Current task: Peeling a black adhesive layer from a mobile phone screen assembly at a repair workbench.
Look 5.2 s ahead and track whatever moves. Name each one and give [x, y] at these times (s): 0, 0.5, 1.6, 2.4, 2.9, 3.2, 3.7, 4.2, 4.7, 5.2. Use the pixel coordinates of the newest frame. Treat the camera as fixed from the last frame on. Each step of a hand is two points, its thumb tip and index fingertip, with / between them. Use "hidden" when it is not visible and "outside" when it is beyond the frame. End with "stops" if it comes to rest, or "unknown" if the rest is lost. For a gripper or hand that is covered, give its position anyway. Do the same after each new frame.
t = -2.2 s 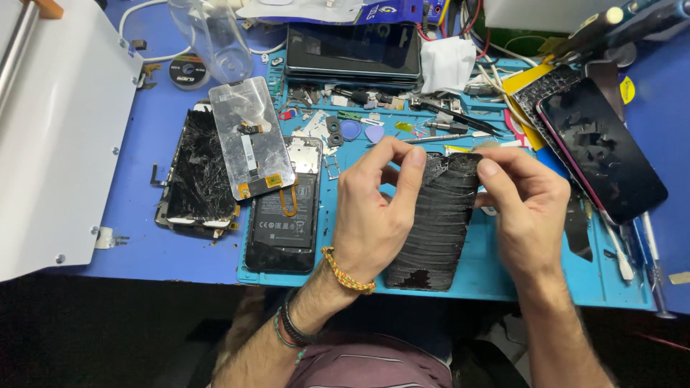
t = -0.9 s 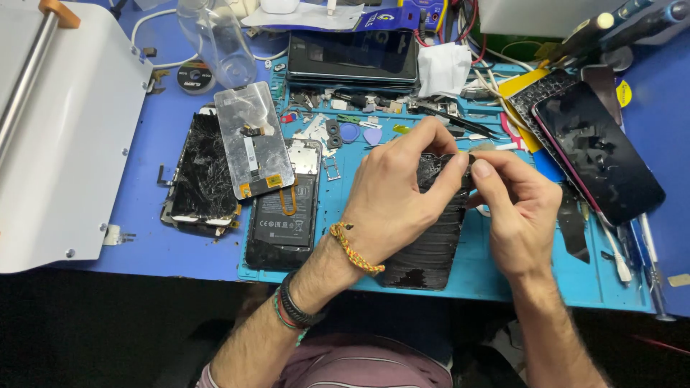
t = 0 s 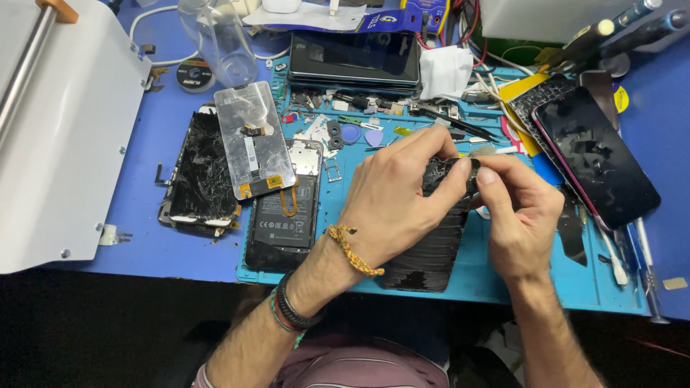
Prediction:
left hand: [464, 163]/[444, 168] [457, 164]/[445, 168] [465, 158]/[442, 174] [441, 164]/[445, 165] [434, 159]/[444, 167] [453, 166]/[443, 169] [442, 168]/[441, 164] [430, 171]/[432, 155] [436, 167]/[433, 153] [434, 166]/[430, 153]
right hand: [485, 172]/[475, 164] [486, 173]/[478, 168] [485, 172]/[476, 168] [484, 172]/[473, 167] [485, 173]/[478, 168] [484, 171]/[474, 166] [484, 171]/[473, 167] [452, 158]/[448, 175] [456, 162]/[446, 168] [464, 164]/[444, 163]

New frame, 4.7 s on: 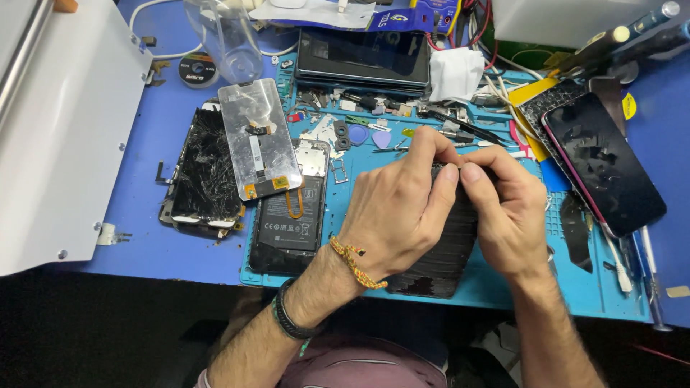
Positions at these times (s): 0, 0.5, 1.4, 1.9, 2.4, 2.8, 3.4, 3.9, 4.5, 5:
left hand: [452, 172]/[448, 158] [449, 171]/[445, 157] [470, 167]/[463, 179] [453, 168]/[461, 170] [457, 167]/[459, 162] [447, 175]/[451, 167] [395, 138]/[422, 118] [452, 172]/[449, 165] [451, 168]/[431, 171] [448, 163]/[429, 172]
right hand: [469, 166]/[457, 172] [478, 169]/[455, 168] [500, 175]/[485, 187] [500, 176]/[486, 185] [498, 174]/[485, 188] [498, 176]/[486, 186] [499, 176]/[489, 188] [494, 175]/[482, 191] [490, 178]/[480, 188] [491, 180]/[479, 192]

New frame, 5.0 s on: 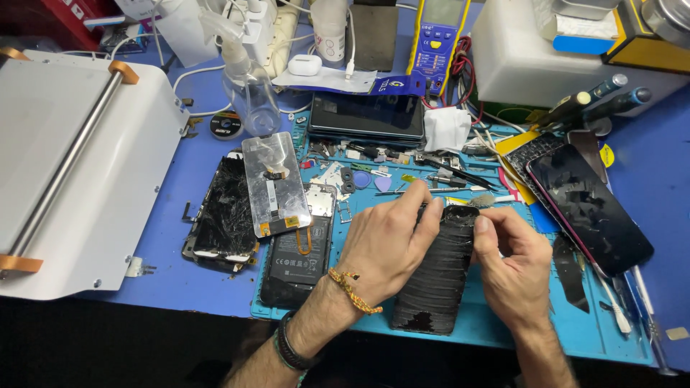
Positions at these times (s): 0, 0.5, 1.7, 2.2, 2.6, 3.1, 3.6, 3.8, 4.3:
right hand: [480, 220]/[471, 231] [481, 219]/[475, 227] [487, 221]/[478, 226] [492, 220]/[478, 224] [454, 202]/[456, 219] [453, 210]/[453, 214] [458, 215]/[453, 211] [471, 222]/[456, 215] [451, 216]/[454, 212]

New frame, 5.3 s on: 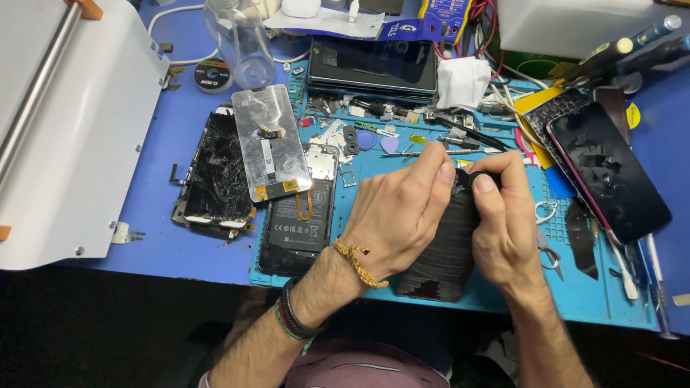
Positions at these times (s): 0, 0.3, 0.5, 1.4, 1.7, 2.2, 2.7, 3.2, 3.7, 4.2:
left hand: [449, 171]/[439, 177] [450, 172]/[440, 177] [448, 170]/[439, 178] [447, 169]/[437, 176] [448, 167]/[437, 177] [447, 167]/[436, 177] [448, 164]/[439, 181] [447, 163]/[441, 181] [477, 175]/[446, 175] [472, 183]/[443, 170]
right hand: [486, 178]/[471, 177] [473, 181]/[473, 177] [490, 187]/[471, 178] [472, 180]/[469, 176] [485, 178]/[469, 178] [470, 178]/[467, 175] [484, 175]/[469, 173] [486, 192]/[469, 176] [500, 188]/[468, 169] [499, 190]/[472, 177]

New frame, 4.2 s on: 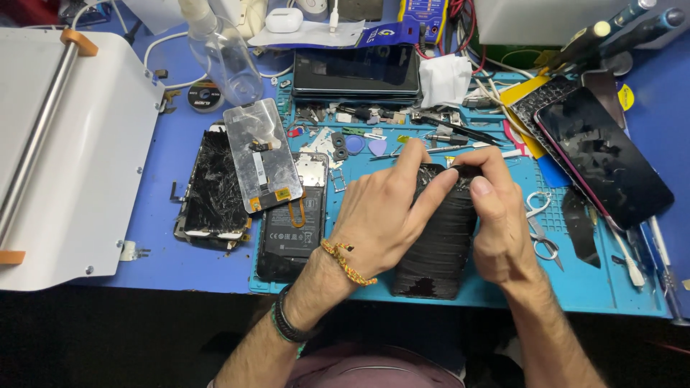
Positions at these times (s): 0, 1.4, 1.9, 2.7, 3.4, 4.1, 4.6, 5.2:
left hand: [450, 179]/[424, 169] [451, 182]/[417, 174] [428, 166]/[423, 160] [440, 174]/[417, 194] [419, 173]/[425, 173] [406, 162]/[429, 180] [395, 162]/[421, 185] [415, 167]/[424, 172]
right hand: [478, 184]/[455, 173] [479, 187]/[463, 175] [468, 175]/[460, 173] [469, 179]/[463, 173] [470, 179]/[463, 174] [474, 176]/[462, 173] [473, 177]/[462, 173] [464, 182]/[457, 175]

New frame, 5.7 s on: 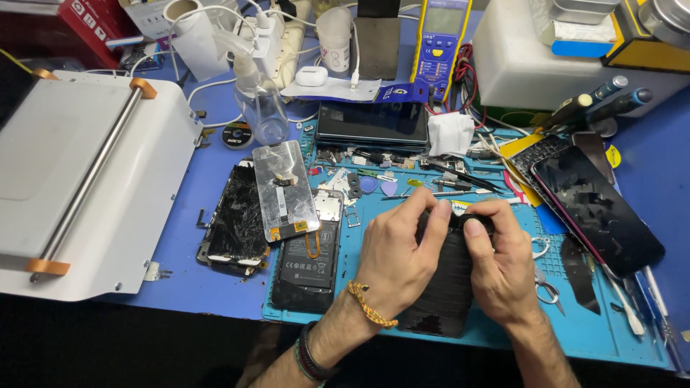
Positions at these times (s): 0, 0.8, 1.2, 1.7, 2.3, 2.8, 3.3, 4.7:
left hand: [446, 207]/[435, 220] [442, 213]/[433, 222] [437, 212]/[433, 220] [441, 216]/[430, 218] [438, 212]/[429, 222] [450, 215]/[433, 226] [449, 216]/[427, 229] [426, 206]/[420, 236]
right hand: [473, 223]/[467, 218] [457, 217]/[481, 197] [457, 216]/[458, 215] [457, 216]/[461, 215] [454, 215]/[454, 213] [467, 213]/[458, 211] stops

